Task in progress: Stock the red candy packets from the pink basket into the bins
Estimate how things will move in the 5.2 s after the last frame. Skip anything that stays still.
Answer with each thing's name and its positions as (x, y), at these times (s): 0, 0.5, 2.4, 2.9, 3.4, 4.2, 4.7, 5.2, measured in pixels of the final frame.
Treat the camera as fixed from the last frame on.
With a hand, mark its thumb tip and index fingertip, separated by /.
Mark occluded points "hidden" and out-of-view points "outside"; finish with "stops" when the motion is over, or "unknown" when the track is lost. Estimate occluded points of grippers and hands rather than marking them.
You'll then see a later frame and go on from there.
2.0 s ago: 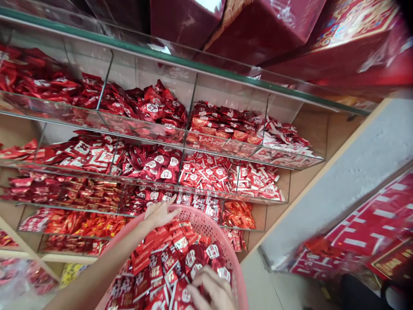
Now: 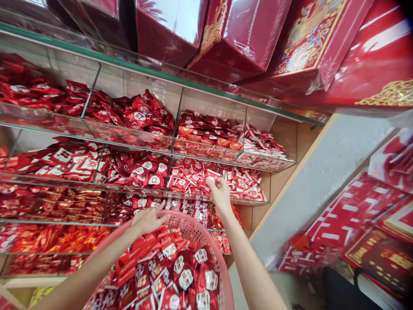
pink plastic basket of candy: (160, 276) (155, 295) (157, 271) (160, 266) (158, 267) (158, 275) (159, 273) (158, 271)
red and white candy packet: (212, 176) (197, 241) hidden hidden hidden hidden hidden hidden
red and white candy packet: hidden hidden hidden hidden (195, 178) (175, 260) hidden hidden
left hand: (169, 214)/(164, 201) (171, 215)/(163, 202) (169, 214)/(163, 202) (168, 214)/(163, 202) (168, 214)/(162, 202) (169, 215)/(163, 202) (169, 214)/(163, 202) (166, 214)/(160, 211)
right hand: (208, 179)/(213, 184) (201, 235)/(198, 243) (186, 267)/(192, 279) (192, 178)/(196, 171) (194, 176)/(199, 171) (188, 242)/(187, 255) unknown

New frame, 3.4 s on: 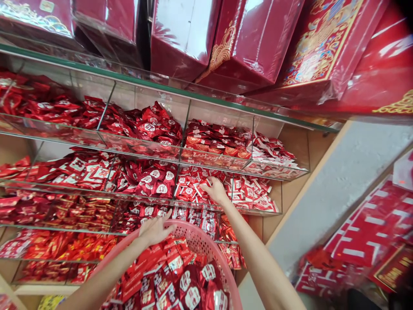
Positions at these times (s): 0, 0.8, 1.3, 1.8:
pink plastic basket of candy: (165, 281) (165, 289) (166, 287) (165, 285)
red and white candy packet: (203, 186) (184, 275) hidden hidden
left hand: (175, 223)/(169, 210) (176, 224)/(170, 210) (176, 223)/(170, 210) (173, 223)/(167, 219)
right hand: (201, 184)/(206, 178) (196, 256)/(196, 270) unknown

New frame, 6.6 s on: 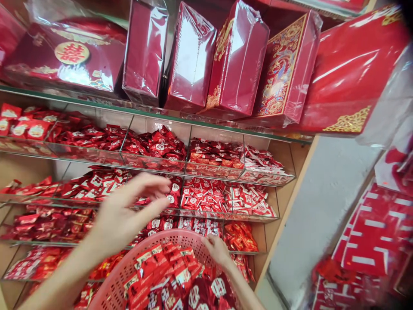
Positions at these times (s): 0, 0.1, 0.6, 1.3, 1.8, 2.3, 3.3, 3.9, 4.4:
pink plastic basket of candy: (168, 282) (164, 284) (177, 282) (177, 277) (175, 292) (172, 307) outside (166, 309) outside
red and white candy packet: hidden hidden hidden hidden (202, 203) (193, 218) hidden (190, 236) (187, 236)
right hand: (203, 236)/(207, 246) (202, 236)/(206, 245) (202, 234)/(203, 241) (199, 202)/(202, 205) (198, 201)/(199, 206) (201, 224)/(203, 231) unknown

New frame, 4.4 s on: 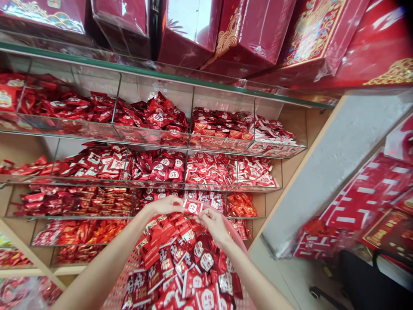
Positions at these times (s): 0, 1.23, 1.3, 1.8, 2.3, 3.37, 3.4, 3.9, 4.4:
pink plastic basket of candy: (176, 267) (181, 254) (182, 253) (183, 245) (184, 249) (176, 272) (176, 273) (182, 270) (184, 262)
red and white candy packet: hidden hidden hidden hidden (211, 171) (208, 201) (206, 208) (160, 304) hidden
left hand: (186, 210)/(181, 214) (186, 196)/(178, 211) (186, 197)/(178, 211) (182, 196)/(175, 211) (183, 197)/(176, 211) (189, 196)/(182, 210) stops

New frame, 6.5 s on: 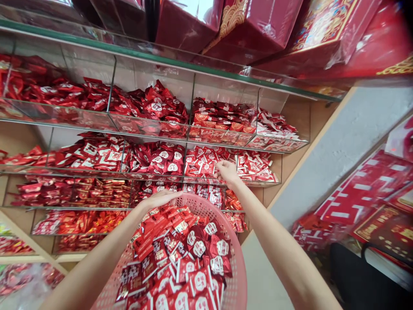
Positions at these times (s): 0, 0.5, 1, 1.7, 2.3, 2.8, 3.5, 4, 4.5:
pink plastic basket of candy: (172, 262) (171, 267) (170, 267) (173, 260) (176, 252) (174, 252) (169, 262) (169, 266) (166, 265)
red and white candy packet: (217, 170) (184, 251) (187, 268) (182, 267) (182, 267) (182, 267) (182, 267) hidden hidden
red and white candy packet: hidden hidden hidden hidden hidden (206, 165) (213, 201) (183, 267) (173, 280)
right hand: (215, 164)/(218, 166) (193, 237)/(195, 241) (196, 254)/(201, 258) (204, 232)/(206, 241) (208, 164)/(210, 168) (206, 162)/(206, 165) (216, 190)/(215, 193) (187, 265)/(188, 266) (181, 286)/(182, 287)

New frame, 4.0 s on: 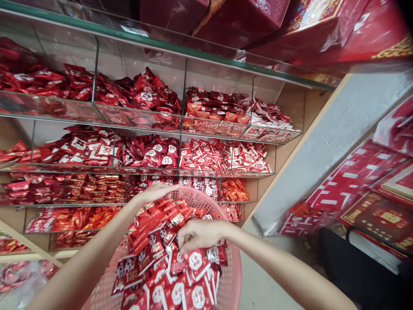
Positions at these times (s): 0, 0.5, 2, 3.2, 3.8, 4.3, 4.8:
pink plastic basket of candy: (165, 257) (162, 256) (171, 238) (169, 240) (170, 246) (169, 250) (167, 251)
red and white candy packet: (179, 257) (170, 270) hidden hidden hidden hidden hidden
red and white candy packet: hidden hidden (201, 162) (195, 171) (180, 191) (177, 192) (176, 190)
left hand: (178, 186)/(169, 199) (173, 185)/(166, 199) (174, 183)/(166, 197) (170, 185)/(166, 196) (175, 193)/(169, 199) (171, 194)/(168, 198) (171, 192)/(169, 195)
right hand: (183, 255)/(184, 255) (177, 274)/(178, 275) (197, 162)/(204, 161) (195, 178)/(198, 169) (183, 199)/(184, 189) (184, 197)/(185, 202) (184, 197)/(186, 201)

